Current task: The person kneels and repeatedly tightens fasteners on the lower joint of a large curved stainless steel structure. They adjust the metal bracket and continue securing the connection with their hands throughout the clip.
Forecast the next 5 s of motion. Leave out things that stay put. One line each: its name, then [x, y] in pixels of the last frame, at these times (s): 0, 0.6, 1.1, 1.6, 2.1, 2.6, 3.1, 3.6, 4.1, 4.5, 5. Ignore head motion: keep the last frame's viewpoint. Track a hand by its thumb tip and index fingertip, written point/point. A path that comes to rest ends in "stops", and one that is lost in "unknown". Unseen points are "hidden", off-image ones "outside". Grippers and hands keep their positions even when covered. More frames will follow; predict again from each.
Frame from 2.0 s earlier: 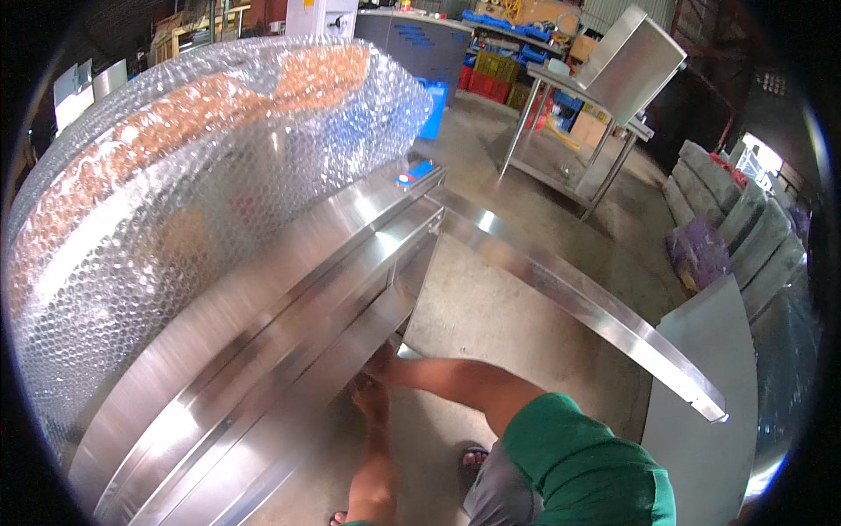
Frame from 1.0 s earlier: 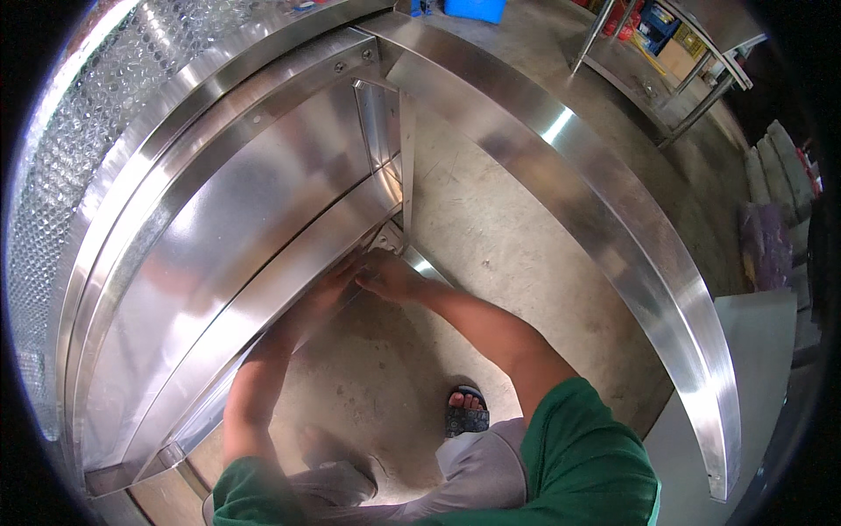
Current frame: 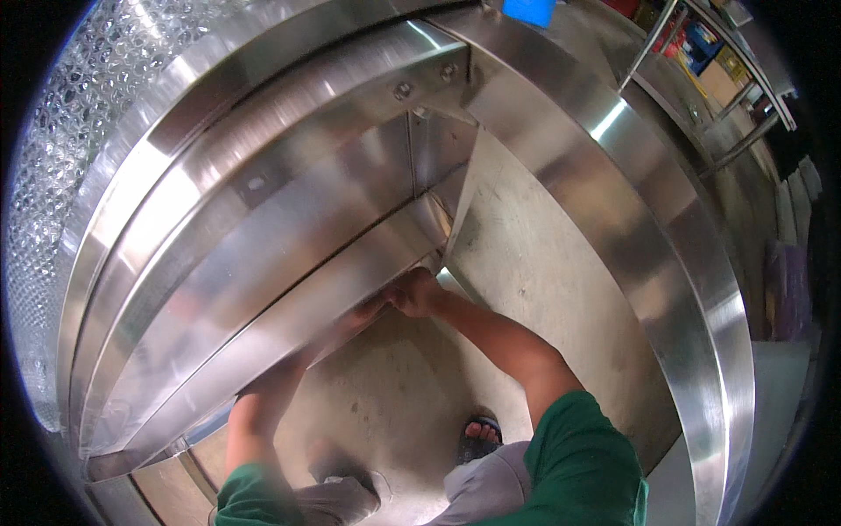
left hand: [382, 290]/[380, 277] [388, 288]/[385, 274] [401, 298]/[392, 281] [419, 293]/[410, 275] [416, 298]/[411, 291] [413, 297]/[407, 287] [409, 298]/[404, 288] [405, 303]/[400, 293] [402, 303]/[397, 292] [403, 303]/[399, 293] [414, 289]/[409, 280]
right hand: [390, 297]/[386, 289] [395, 298]/[391, 284] [384, 291]/[387, 276] [385, 301]/[387, 289] [385, 301]/[381, 290] [377, 301]/[380, 275] [383, 305]/[370, 289] [383, 292]/[394, 269] [366, 300]/[368, 286] [379, 323]/[377, 306] [365, 279]/[375, 261]

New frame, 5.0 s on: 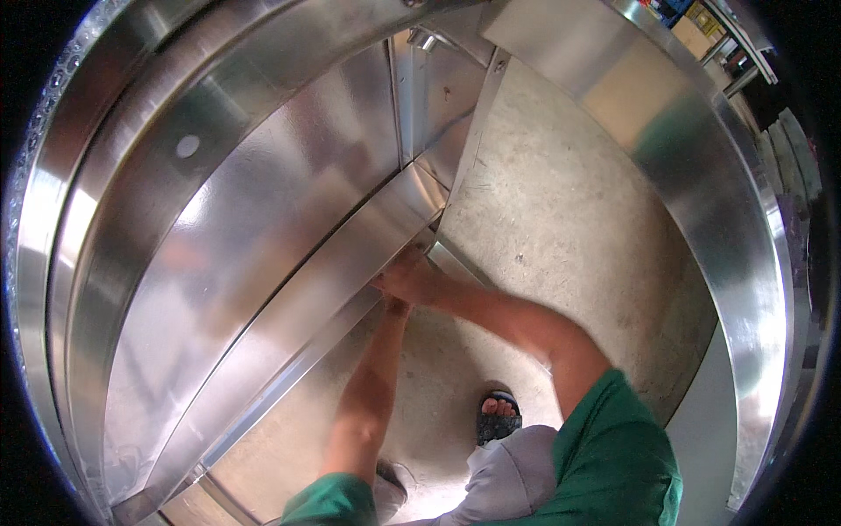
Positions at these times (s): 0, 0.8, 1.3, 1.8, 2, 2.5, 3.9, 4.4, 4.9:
small metal wrench: hidden hidden hidden [416, 273] [413, 276] [404, 298] [434, 252] [431, 256] [432, 243]
left hand: [413, 279]/[406, 270] [360, 268]/[361, 259] [376, 289]/[371, 284] [409, 264]/[401, 255] [406, 254]/[403, 249] [404, 253]/[404, 247] [403, 244]/[412, 252] [402, 244]/[409, 252] [401, 234]/[410, 242]
right hand: [363, 277]/[370, 256] [375, 306]/[365, 283] [380, 294]/[376, 274] [419, 286]/[419, 282] [413, 282]/[414, 280] [405, 295]/[401, 296] [435, 248]/[444, 249] [443, 254]/[450, 254] [444, 243]/[452, 246]

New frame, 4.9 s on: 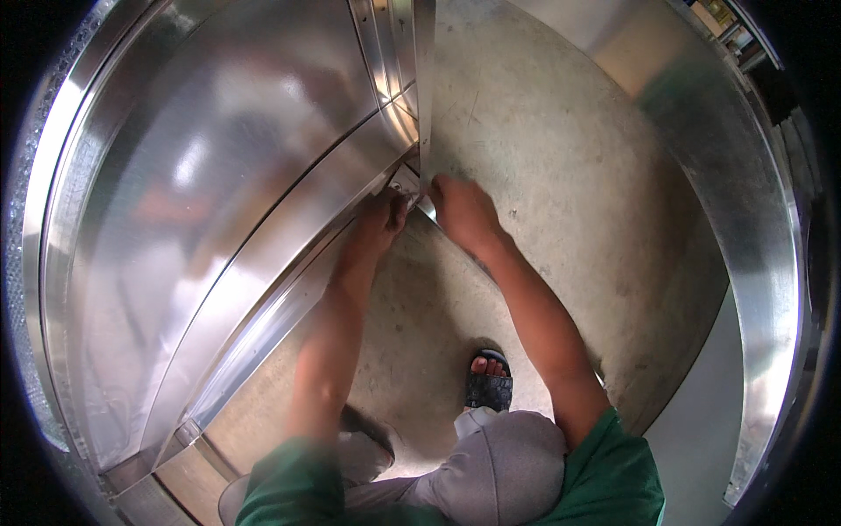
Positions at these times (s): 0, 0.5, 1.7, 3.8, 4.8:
small metal wrench: [419, 195] [403, 250] hidden [425, 194] [394, 244]
left hand: [393, 189]/[401, 197] [393, 206]/[392, 210] stops
right hand: [432, 194]/[440, 199] [405, 262]/[404, 254] [386, 246]/[391, 252] [428, 190]/[437, 188] [393, 255]/[395, 258]

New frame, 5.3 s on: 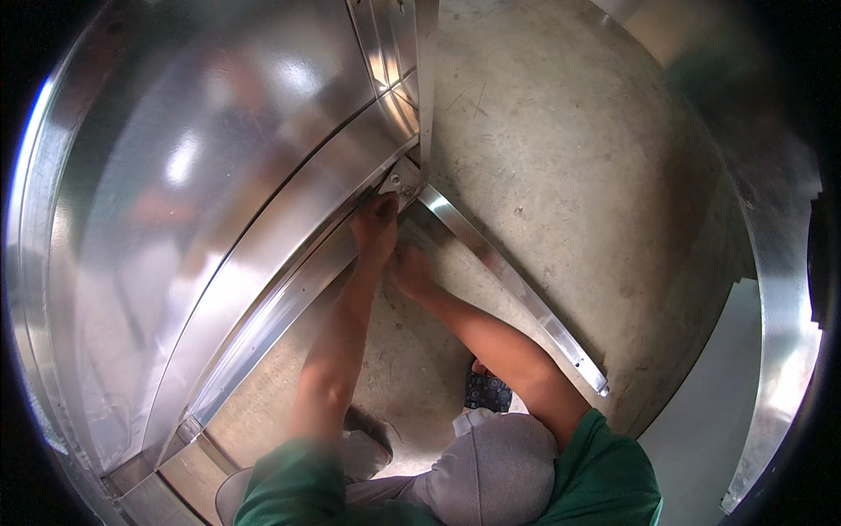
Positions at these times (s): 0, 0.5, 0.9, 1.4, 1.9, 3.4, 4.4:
small metal wrench: hidden hidden hidden hidden hidden [422, 200] [399, 229]
right hand: [387, 247]/[390, 250] [384, 251]/[385, 249] [385, 255]/[390, 239] [389, 245]/[388, 238] [384, 234]/[384, 241] [436, 206]/[442, 209] [400, 234]/[402, 232]

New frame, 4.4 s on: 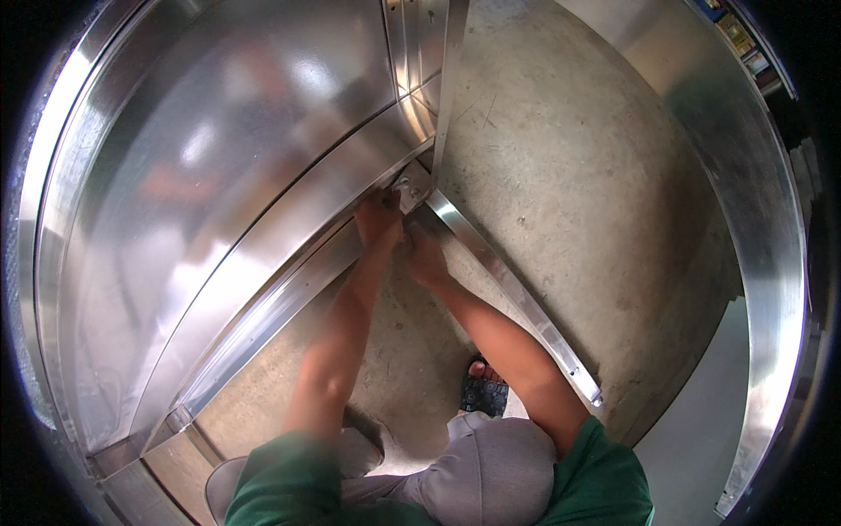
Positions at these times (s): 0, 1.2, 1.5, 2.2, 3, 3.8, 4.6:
small metal wrench: [405, 231] hidden hidden [397, 233] hidden [411, 229] [418, 219]
right hand: [405, 236]/[407, 235] [382, 239]/[387, 239] [378, 240]/[386, 239] [392, 238]/[391, 252] [382, 240]/[378, 257] [402, 228]/[404, 227] [416, 218]/[423, 220]

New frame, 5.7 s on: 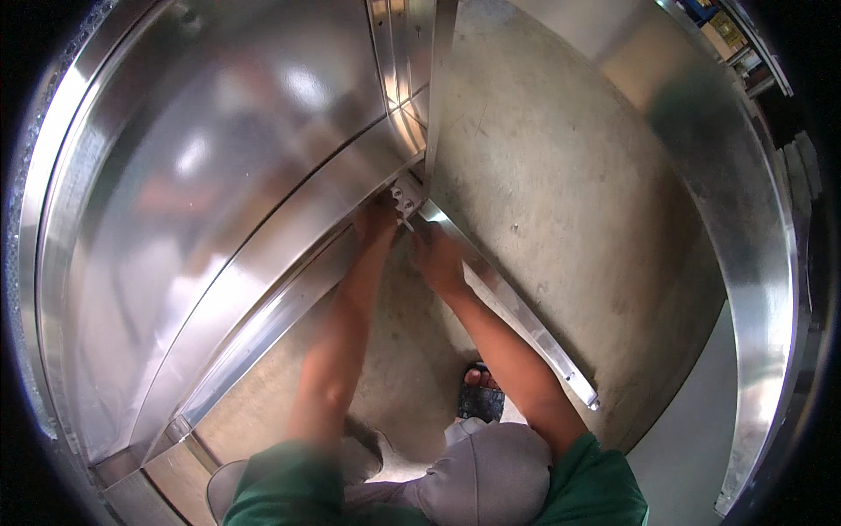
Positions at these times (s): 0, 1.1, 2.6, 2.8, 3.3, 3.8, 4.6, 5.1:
small metal wrench: [409, 225] [397, 240] [432, 203] [426, 203] [408, 201] [402, 252] [395, 245] [399, 243]
right hand: [416, 231]/[419, 229] [397, 246]/[399, 245] [434, 204]/[441, 205] [434, 199]/[440, 202] [417, 214]/[422, 211] [403, 259]/[409, 261] [395, 253]/[398, 257] [398, 251]/[399, 261]

